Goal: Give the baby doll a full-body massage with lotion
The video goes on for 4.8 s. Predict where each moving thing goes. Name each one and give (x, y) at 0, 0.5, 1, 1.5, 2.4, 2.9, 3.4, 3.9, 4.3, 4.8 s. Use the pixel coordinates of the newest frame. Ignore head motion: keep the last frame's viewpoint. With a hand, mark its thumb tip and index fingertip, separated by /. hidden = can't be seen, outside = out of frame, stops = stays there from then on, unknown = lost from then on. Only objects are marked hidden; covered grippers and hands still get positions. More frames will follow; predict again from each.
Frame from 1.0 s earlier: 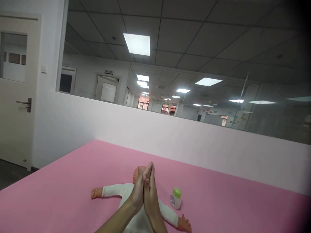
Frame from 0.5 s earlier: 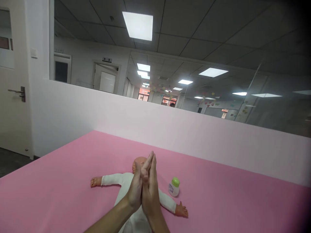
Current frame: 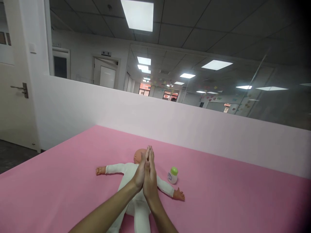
left hand: (142, 150)/(152, 146) (133, 173)/(132, 165) (121, 165)/(117, 159) (130, 174)/(129, 165) (130, 175)/(132, 166) (116, 167)/(109, 166) (105, 175)/(104, 171) (114, 153)/(113, 151) (131, 151)/(127, 155) (128, 151)/(126, 154)
right hand: (147, 161)/(151, 148) (146, 178)/(149, 171) (156, 179)/(162, 174) (145, 180)/(149, 172) (145, 182)/(147, 173) (170, 181)/(171, 185) unknown

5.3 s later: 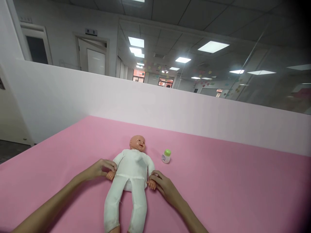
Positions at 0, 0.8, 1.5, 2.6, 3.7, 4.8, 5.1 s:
left hand: (113, 175)/(116, 175) (128, 141)/(123, 144) (112, 177)/(113, 179) (121, 141)/(121, 142) (127, 141)/(122, 144) (116, 165)/(119, 163) (124, 138)/(121, 145)
right hand: (155, 181)/(149, 182) (149, 146)/(149, 151) (152, 182)/(149, 184) (149, 149)/(151, 152) (149, 146)/(148, 151) (153, 167)/(151, 166) (151, 146)/(149, 149)

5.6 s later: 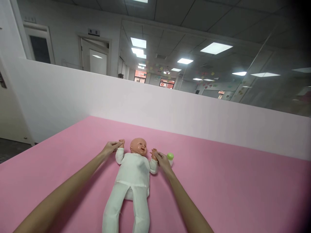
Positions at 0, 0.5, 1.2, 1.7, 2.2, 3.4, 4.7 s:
left hand: (123, 143)/(120, 148) (112, 187)/(117, 184) (127, 141)/(120, 147) (120, 152)/(122, 150) (114, 174)/(118, 170) (111, 180)/(114, 179) (100, 154)/(99, 151)
right hand: (154, 151)/(151, 155) (153, 194)/(151, 196) (151, 148)/(149, 153) (155, 158)/(154, 154) (157, 182)/(152, 182) (152, 184)/(146, 180) (172, 171)/(173, 170)

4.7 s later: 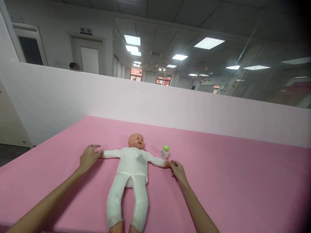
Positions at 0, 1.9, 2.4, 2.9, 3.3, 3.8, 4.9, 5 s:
right hand: (168, 161)/(170, 161) (167, 161)/(169, 166) (167, 162)/(169, 165) (171, 159)/(172, 156) (170, 151)/(168, 145) (164, 154)/(162, 145) (131, 156)/(136, 142) (140, 153)/(143, 142)

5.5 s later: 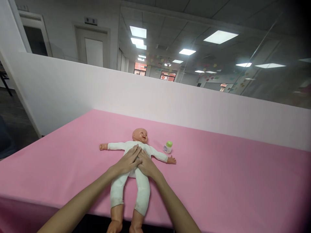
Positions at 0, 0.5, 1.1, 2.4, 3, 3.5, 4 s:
left hand: (142, 159)/(143, 150) (135, 152)/(133, 145) (143, 162)/(142, 150) (141, 155)/(140, 144) (131, 156)/(128, 147) (141, 166)/(141, 151) (135, 150)/(131, 142)
right hand: (136, 161)/(133, 147) (143, 153)/(146, 146) (137, 159)/(137, 148) (136, 154)/(137, 145) (146, 157)/(149, 149) (139, 161)/(139, 150) (144, 151)/(146, 145)

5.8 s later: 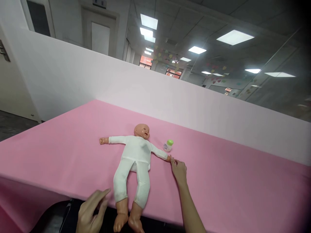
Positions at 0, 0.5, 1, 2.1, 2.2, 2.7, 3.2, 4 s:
left hand: (106, 201)/(111, 191) (119, 221)/(119, 209) (110, 200)/(116, 190) (89, 191)/(92, 184) (89, 188)/(93, 181) (127, 153)/(131, 155) (99, 172)/(105, 168) (127, 153)/(132, 152)
right hand: (171, 156)/(172, 162) (167, 156)/(168, 159) (169, 144)/(167, 144) (174, 147)/(176, 152) (174, 146)/(176, 151) (147, 135)/(147, 143) (170, 140)/(171, 144) (148, 137)/(148, 145)

